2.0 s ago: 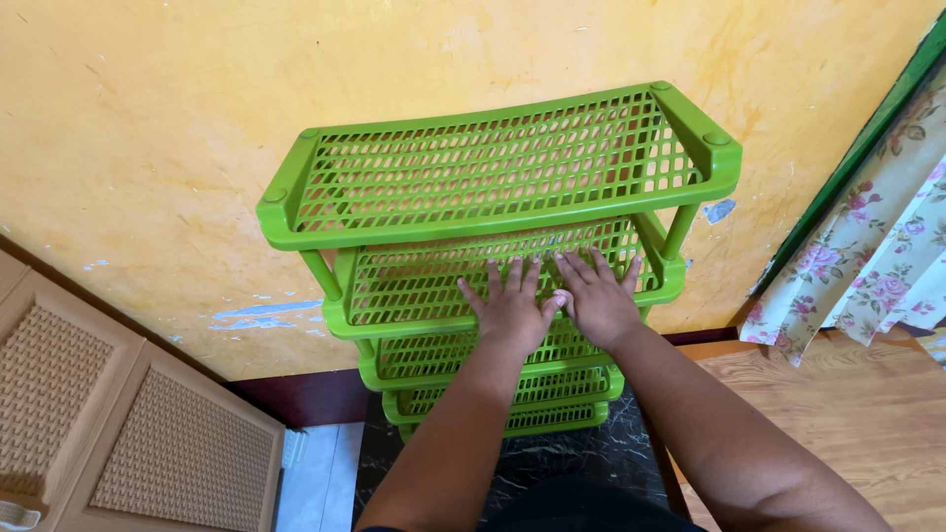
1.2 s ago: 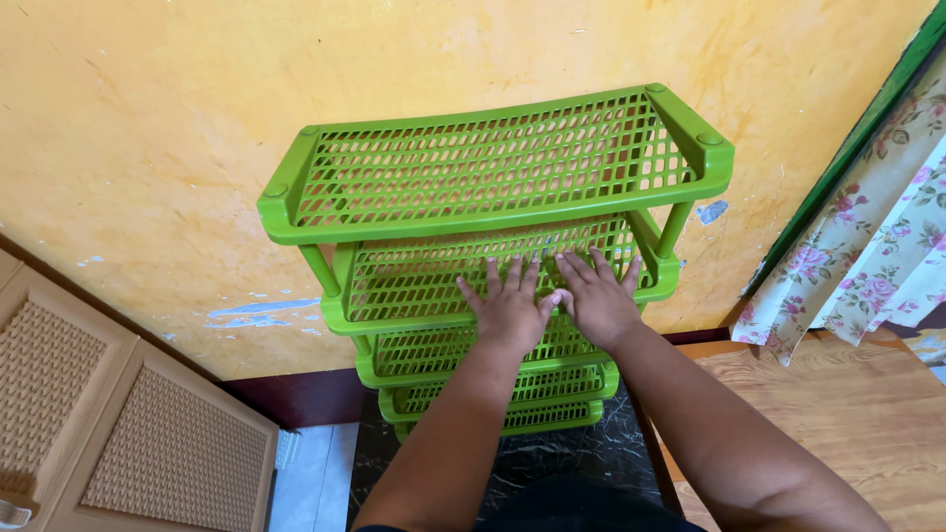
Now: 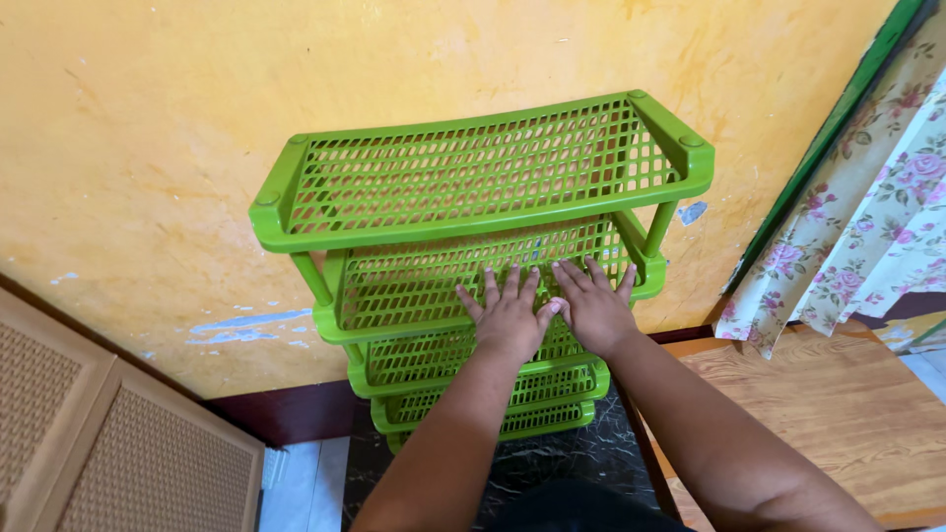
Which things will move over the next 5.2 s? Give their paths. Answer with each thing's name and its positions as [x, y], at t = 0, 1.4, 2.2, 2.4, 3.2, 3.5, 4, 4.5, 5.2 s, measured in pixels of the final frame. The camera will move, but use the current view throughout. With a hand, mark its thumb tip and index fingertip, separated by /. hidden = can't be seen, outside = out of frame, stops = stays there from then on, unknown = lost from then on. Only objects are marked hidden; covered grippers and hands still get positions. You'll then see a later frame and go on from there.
green plastic lattice shelf tray: [480, 171] [480, 171] [491, 164] [485, 164] [459, 175] [454, 175] [445, 185] stops
left hand: [558, 305]/[533, 269] [686, 262]/[682, 241] [679, 200]/[706, 163] [685, 195]/[704, 164] [637, 226]/[635, 222] [661, 237]/[646, 217] [696, 232]/[702, 179] [678, 219]/[699, 181] [687, 221]/[699, 195]
right hand: [559, 303]/[556, 265] [652, 214]/[653, 192] [653, 197]/[628, 200] [637, 204]/[630, 198] [682, 192]/[629, 202] [670, 184]/[646, 182] [626, 155]/[612, 157] [619, 148]/[607, 149] [626, 144]/[617, 144]

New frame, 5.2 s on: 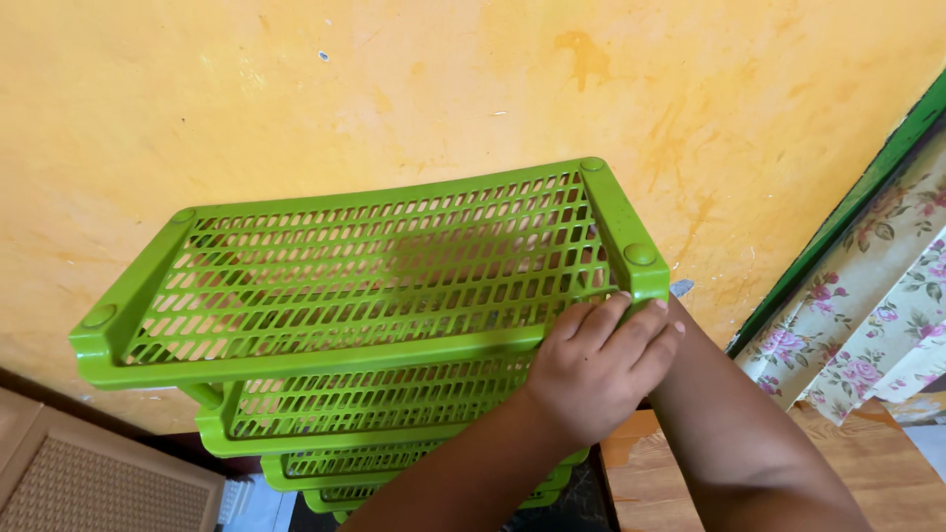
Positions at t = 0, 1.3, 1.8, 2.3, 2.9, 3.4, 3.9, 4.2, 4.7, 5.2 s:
green plastic lattice shelf tray: [377, 273] [396, 277] [396, 277] [396, 277] [420, 290] [415, 294] [433, 286] [447, 292] [462, 292] [456, 287]
left hand: [654, 357]/[671, 326] [452, 437]/[451, 417] [311, 467]/[300, 445] [129, 433]/[81, 403] [161, 374]/[231, 340] [150, 373]/[246, 341] [232, 289]/[232, 263] [261, 280]/[247, 246] [270, 269]/[259, 229] [178, 334]/[240, 314]
right hand: [605, 215]/[596, 213] [511, 369]/[501, 356] [351, 421]/[336, 390] [205, 412]/[185, 380] [147, 430]/[159, 385] [138, 422]/[149, 385] [68, 437]/[81, 369] [94, 426]/[102, 347] [190, 435]/[112, 346] [184, 449]/[138, 436]

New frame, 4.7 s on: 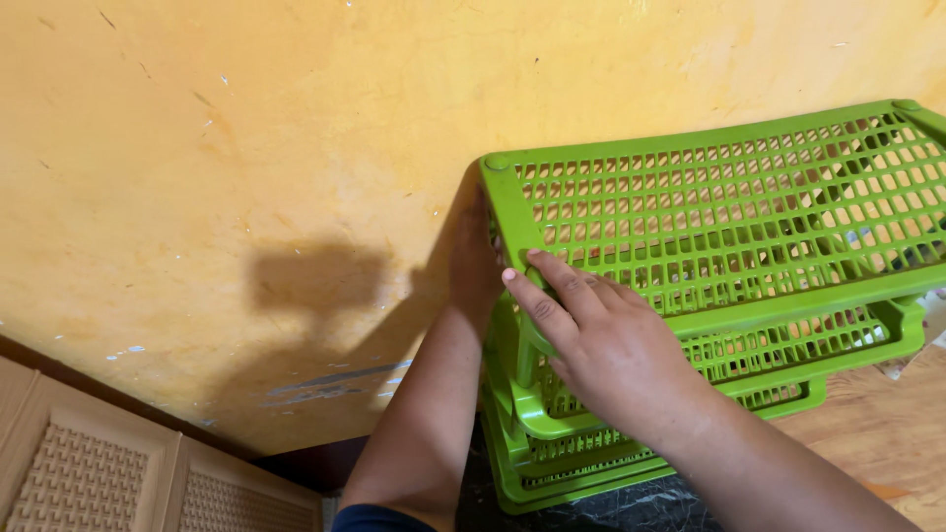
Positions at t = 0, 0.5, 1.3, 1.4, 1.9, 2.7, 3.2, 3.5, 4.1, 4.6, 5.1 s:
green plastic lattice shelf tray: [720, 219] [715, 215] [748, 195] [752, 190] [798, 193] outside outside outside outside outside [868, 382]
left hand: [503, 222]/[481, 185] [484, 276]/[508, 260] [480, 303]/[506, 240] [478, 298]/[504, 247] [525, 281]/[511, 248] [912, 407]/[838, 327] outside [936, 434]/[889, 380] [893, 419]/[850, 381] [857, 433]/[801, 403] [787, 429]/[746, 402]
right hand: [559, 359]/[511, 266] [602, 358]/[593, 339] [844, 256]/[894, 217] [862, 251]/[879, 213] [945, 290]/[929, 247] outside outside outside outside outside [930, 404]/[937, 402]

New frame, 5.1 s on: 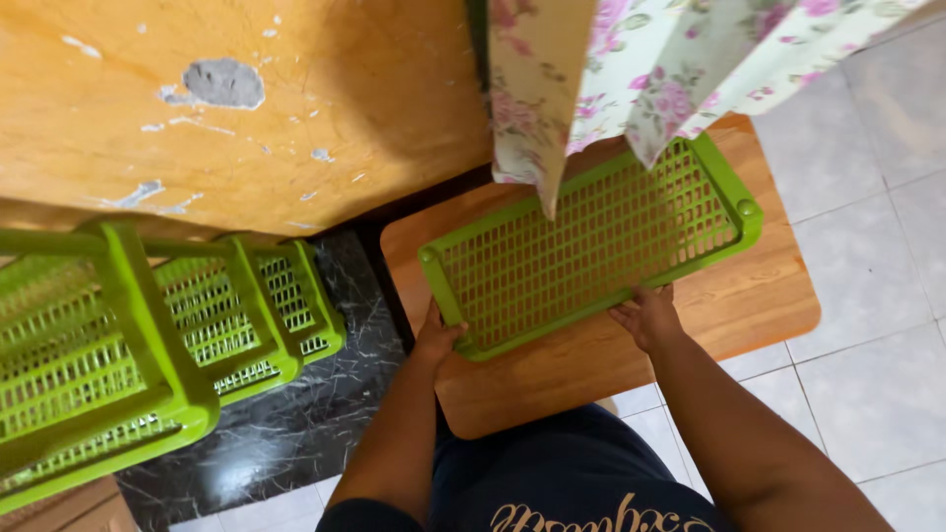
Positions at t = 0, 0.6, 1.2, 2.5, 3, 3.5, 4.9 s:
green plastic lattice shelf tray: [588, 248] [576, 219] [555, 251] [585, 243] stops
left hand: [467, 326]/[441, 288] [463, 296]/[430, 264] [438, 307]/[401, 259] outside outside outside [4, 375]/[47, 273]
right hand: [633, 285]/[658, 269] [616, 272]/[624, 261] [552, 271]/[554, 240] outside outside outside outside

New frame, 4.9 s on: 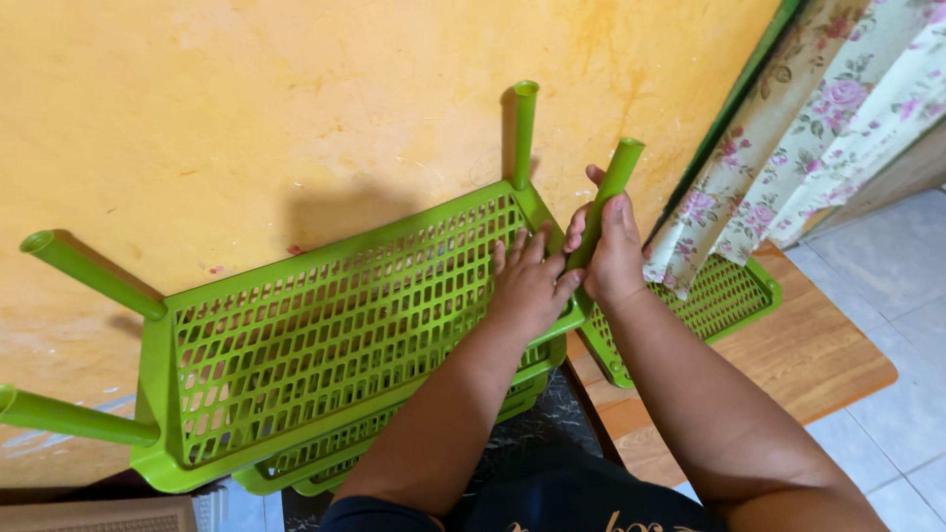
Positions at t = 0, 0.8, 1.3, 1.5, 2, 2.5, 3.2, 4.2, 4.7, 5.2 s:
green plastic support tube: [605, 204] [772, 268] [773, 310] [743, 299] [661, 311] [621, 322] [619, 309] [633, 331] stops
left hand: [582, 274]/[569, 249] [752, 323]/[743, 263] [760, 334]/[749, 308] [746, 343]/[724, 304] [654, 343]/[632, 321] [627, 349]/[606, 332] [642, 339]/[621, 320] [713, 224]/[693, 185] [623, 222]/[604, 177] [560, 171]/[545, 143]
right hand: [619, 192]/[590, 171] [764, 269]/[749, 259] [759, 309]/[747, 306] [728, 310]/[718, 308] [654, 319]/[646, 314] [621, 331]/[615, 321] [635, 325]/[627, 316] [709, 199]/[686, 186] [611, 198]/[598, 181] [589, 158]/[581, 164]

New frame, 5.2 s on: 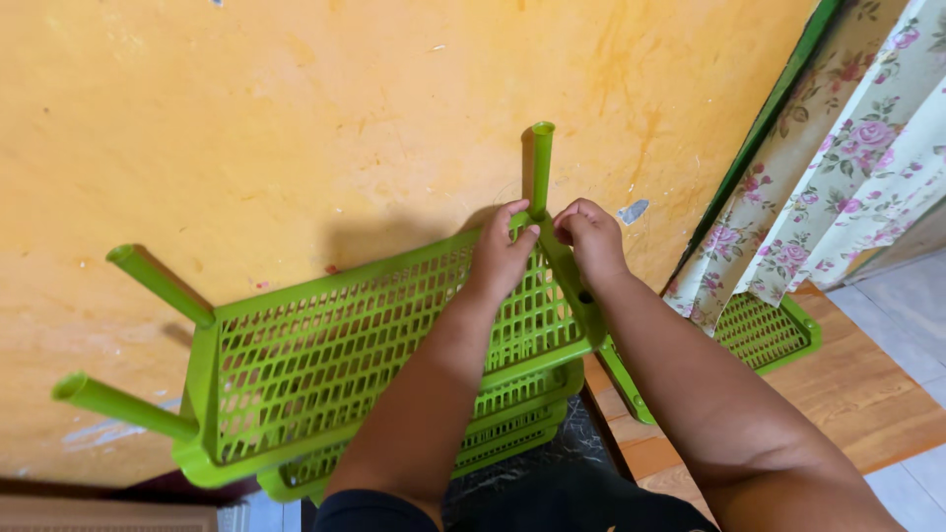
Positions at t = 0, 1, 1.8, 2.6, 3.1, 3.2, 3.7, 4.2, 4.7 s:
green plastic support tube: [540, 170] [534, 159] [608, 170] [809, 228] [721, 275] [700, 282] [638, 321] [624, 342] [627, 332]
left hand: [535, 231]/[524, 204] [539, 250]/[516, 222] [566, 245]/[561, 204] [773, 279]/[758, 242] [701, 307]/[692, 290] [689, 317]/[681, 296] [627, 356]/[610, 336] [629, 370]/[613, 344] [631, 367]/[614, 341]
right hand: [567, 219]/[560, 224] [527, 150]/[536, 164] [644, 151]/[610, 164] [789, 228]/[765, 237] [697, 288]/[692, 283] [680, 295]/[674, 289] [631, 335]/[634, 330] [625, 356]/[623, 344] [629, 348]/[627, 334]

